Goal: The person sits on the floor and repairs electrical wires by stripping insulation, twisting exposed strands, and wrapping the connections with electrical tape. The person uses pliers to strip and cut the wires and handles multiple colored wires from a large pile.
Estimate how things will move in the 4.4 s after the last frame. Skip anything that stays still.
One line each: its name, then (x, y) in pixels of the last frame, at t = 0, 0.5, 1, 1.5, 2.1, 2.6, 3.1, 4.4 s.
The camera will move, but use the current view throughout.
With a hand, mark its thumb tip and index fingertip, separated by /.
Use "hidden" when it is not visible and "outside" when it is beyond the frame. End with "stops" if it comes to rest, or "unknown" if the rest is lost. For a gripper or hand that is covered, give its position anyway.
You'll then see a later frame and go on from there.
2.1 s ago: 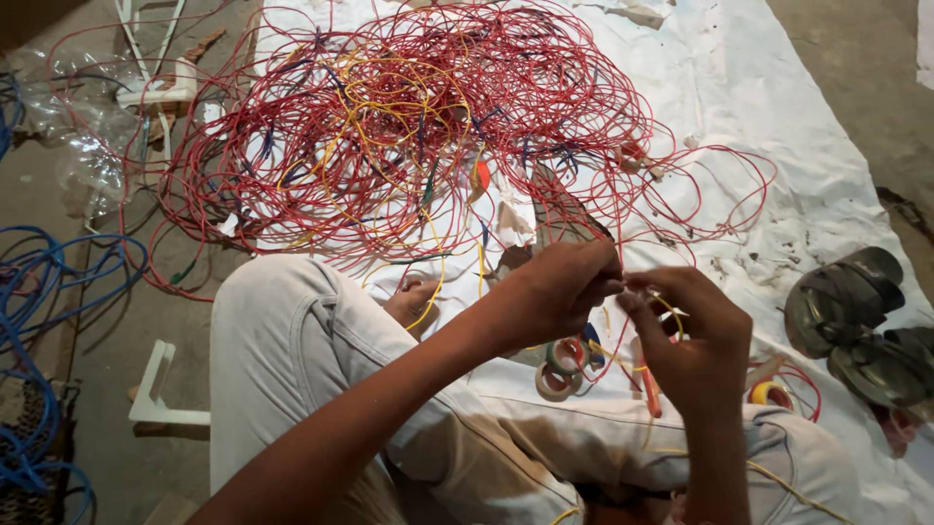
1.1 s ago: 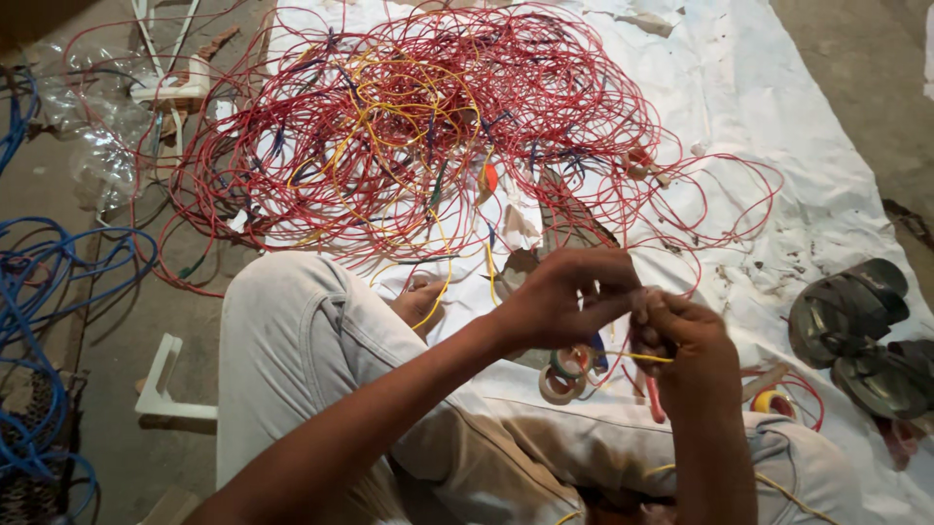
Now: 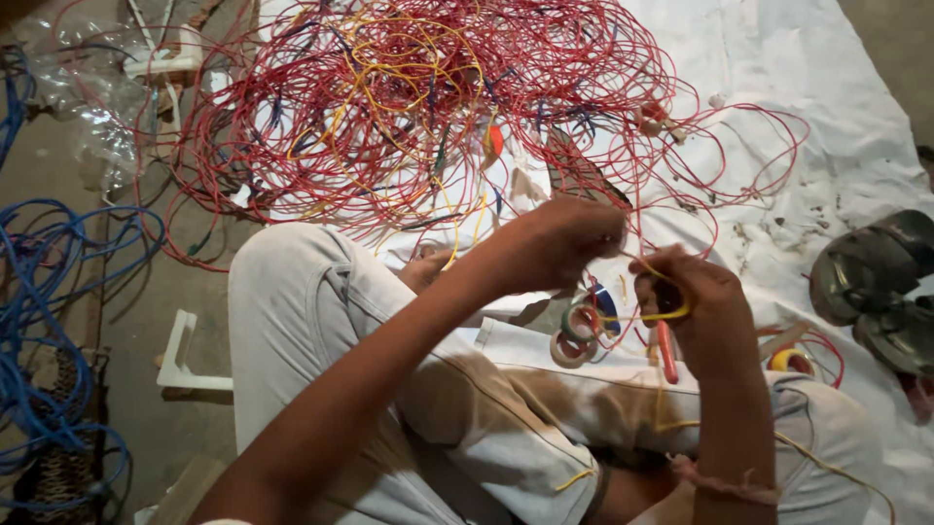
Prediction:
green electrical tape roll: (581, 322) (591, 329) (601, 313) (651, 229) (629, 230) (640, 224) (655, 230) (639, 261)
yellow wire: (639, 262) (587, 251) (622, 225) (615, 201) (645, 193) (655, 193) (664, 207) (656, 270)
left hand: (608, 252)/(603, 244) (583, 231)/(569, 249) (580, 219)/(576, 239) (570, 206)/(571, 219) (613, 219)/(622, 198) (613, 230)/(609, 173) (629, 243)/(612, 202) (621, 251)/(632, 223)
right hand: (675, 257)/(647, 267) (577, 342)/(583, 331) (605, 299)/(617, 276) (647, 264)/(636, 242) (605, 268)/(607, 245) (617, 268)/(617, 245) (636, 258)/(627, 254) (632, 260)/(630, 236)

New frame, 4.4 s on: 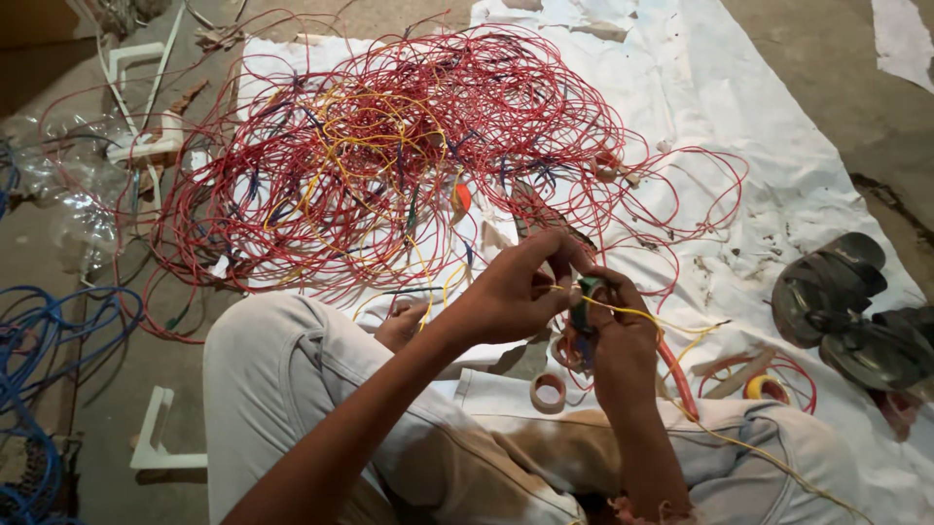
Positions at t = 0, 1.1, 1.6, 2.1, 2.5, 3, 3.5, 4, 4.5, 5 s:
green electrical tape roll: (585, 303) (576, 277) (558, 286) (559, 304) (589, 297) (589, 298) (591, 299) (604, 281) (571, 263) (560, 311)
yellow wire: (613, 308) (604, 279) (608, 283) (607, 280) (631, 296) (645, 285) (630, 289) (620, 382) (608, 288) (607, 285)
left hand: (577, 293)/(583, 267) (558, 269)/(556, 256) (542, 262)/(537, 253) (559, 284)/(545, 276) (554, 274)/(560, 261) (559, 274)/(552, 270) (569, 289)/(575, 264) (560, 333)/(591, 274) (566, 278)/(551, 278) (552, 289)/(534, 284)
right hand: (593, 299)/(588, 277) (567, 296)/(575, 288) (560, 299)/(554, 308) (549, 320)/(556, 300) (575, 296)/(644, 274) (569, 293)/(596, 299) (589, 301)/(588, 310) (624, 286)/(609, 288) (582, 288)/(588, 293) (583, 294)/(566, 313)

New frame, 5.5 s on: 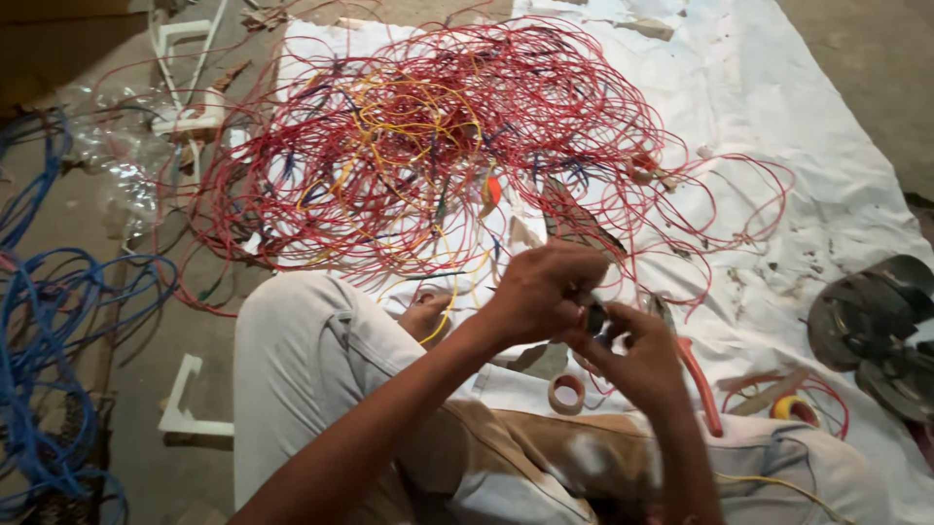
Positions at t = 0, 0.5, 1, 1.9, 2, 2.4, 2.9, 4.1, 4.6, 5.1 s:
green electrical tape roll: (591, 318) (600, 307) (586, 306) (619, 296) (623, 293) (619, 311) (600, 297) (609, 328) (604, 314) (601, 293)
yellow wire: (628, 299) (658, 293) (643, 296) (645, 278) (648, 277) (638, 299) (640, 295) (628, 288) (627, 292) (700, 289)
left hand: (587, 300)/(572, 288) (589, 283)/(569, 273) (575, 297)/(565, 285) (598, 281)/(589, 275) (598, 275)/(584, 276) (617, 301)/(597, 288) (592, 270)/(584, 267) (595, 316)/(588, 293) (619, 330)/(616, 301) (621, 334)/(617, 305)
right hand: (584, 332)/(602, 304) (594, 301)/(615, 303) (587, 326)/(604, 302) (617, 294)/(606, 304) (619, 306)/(614, 306) (604, 334)/(612, 305) (602, 296)/(621, 308) (634, 332)/(633, 290) (624, 313)/(622, 288) (622, 313)/(617, 308)

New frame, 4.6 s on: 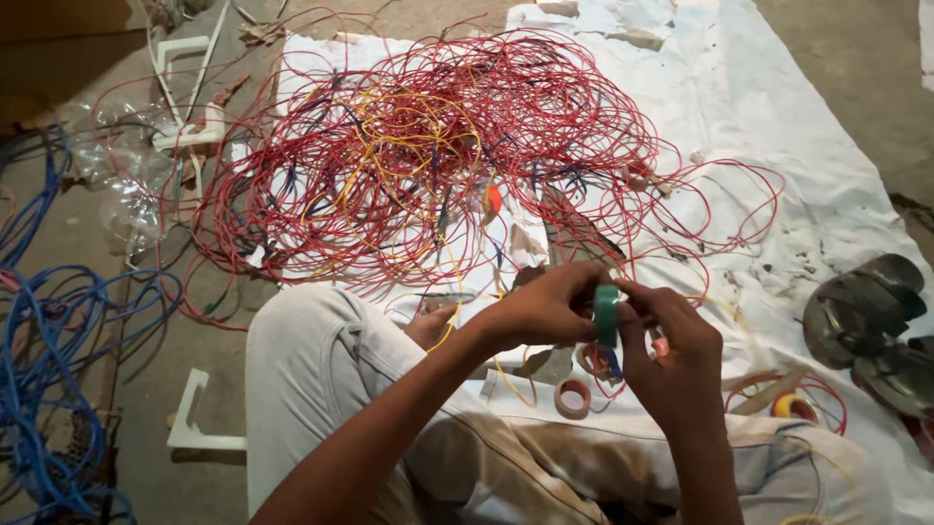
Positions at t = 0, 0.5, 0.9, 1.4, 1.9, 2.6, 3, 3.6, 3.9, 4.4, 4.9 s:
green electrical tape roll: (606, 315) (603, 295) (568, 254) (582, 326) (614, 328) (600, 278) (580, 273) (628, 306) (623, 300) (582, 274) (605, 325)
yellow wire: (628, 293) (698, 290) (682, 281) (690, 289) (698, 286) (695, 299) (689, 299) (715, 312) (699, 317) (684, 287) (710, 309)
left hand: (621, 331)/(616, 302) (623, 334)/(618, 306) (603, 250)/(569, 292) (603, 280)/(570, 280) (631, 328)/(605, 288) (618, 309)/(612, 296) (605, 272)/(591, 297) (610, 348)/(610, 291) (630, 341)/(614, 293) (600, 272)/(582, 301) (607, 285)/(599, 283)
right hand: (626, 313)/(623, 289) (624, 314)/(618, 309) (601, 312)/(601, 304) (609, 307)/(608, 294) (633, 300)/(627, 289) (628, 308)/(621, 311) (607, 316)/(609, 313) (633, 320)/(632, 309) (628, 337)/(610, 304) (618, 319)/(616, 307) (630, 313)/(629, 305)

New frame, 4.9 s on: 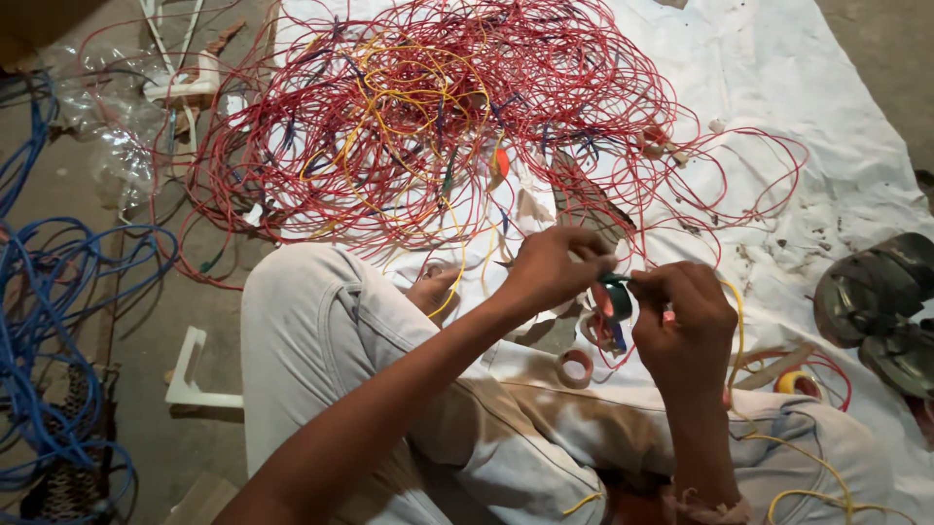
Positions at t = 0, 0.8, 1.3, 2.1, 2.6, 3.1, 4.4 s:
green electrical tape roll: (613, 298) (595, 256) (595, 309) (620, 278) (595, 253) (597, 315) (657, 276)
yellow wire: (725, 283) (701, 279) (713, 297) (721, 290) (727, 303) (733, 311) (670, 234)
left hand: (617, 257)/(608, 255) (612, 224)/(592, 273) (591, 266)/(576, 253) (636, 324)/(632, 264) (622, 241)/(593, 268) (622, 274)/(602, 296) (588, 260)/(593, 243)
right hand: (640, 286)/(640, 278) (616, 293)/(610, 281) (626, 284)/(617, 266) (636, 287)/(634, 274) (634, 288)/(625, 269) (631, 277)/(633, 260) (684, 295)/(664, 272)

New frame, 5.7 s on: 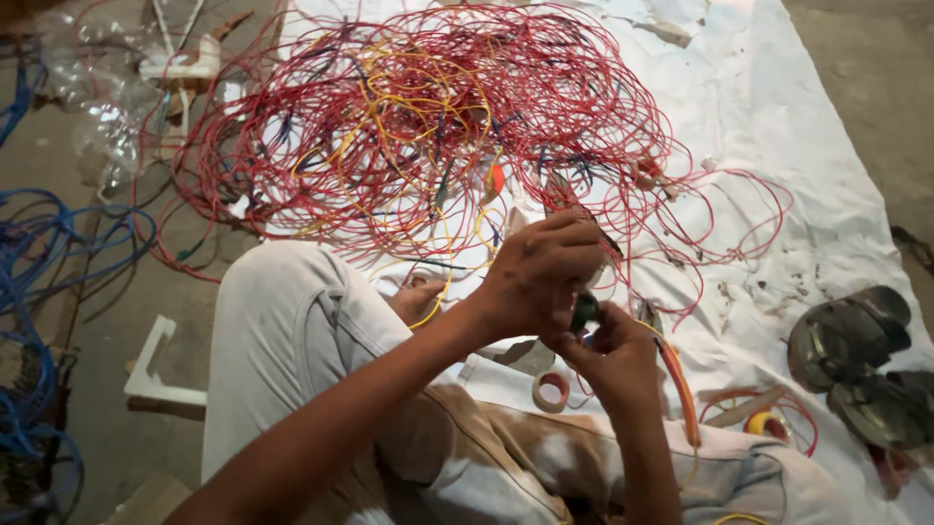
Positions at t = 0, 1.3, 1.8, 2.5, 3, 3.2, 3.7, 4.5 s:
green electrical tape roll: (582, 312) (607, 314) (611, 302) (603, 303) (595, 298) (650, 274) (637, 311) (643, 275)
yellow wire: (642, 322) (696, 363) (658, 287) (696, 340) (639, 279) (703, 300) (694, 307) (673, 305)
left hand: (590, 287)/(596, 269) (574, 298)/(577, 289) (598, 280)/(577, 279) (585, 285)/(581, 270) (579, 268)/(562, 266) (586, 304)/(580, 285) (632, 287)/(625, 285) (600, 317)/(623, 292)
right hand: (559, 332)/(581, 311) (587, 302)/(619, 297) (598, 301)/(635, 302) (587, 310)/(607, 301) (603, 295)/(599, 309) (654, 321)/(655, 300) (654, 320)/(682, 323) (640, 331)/(649, 279)

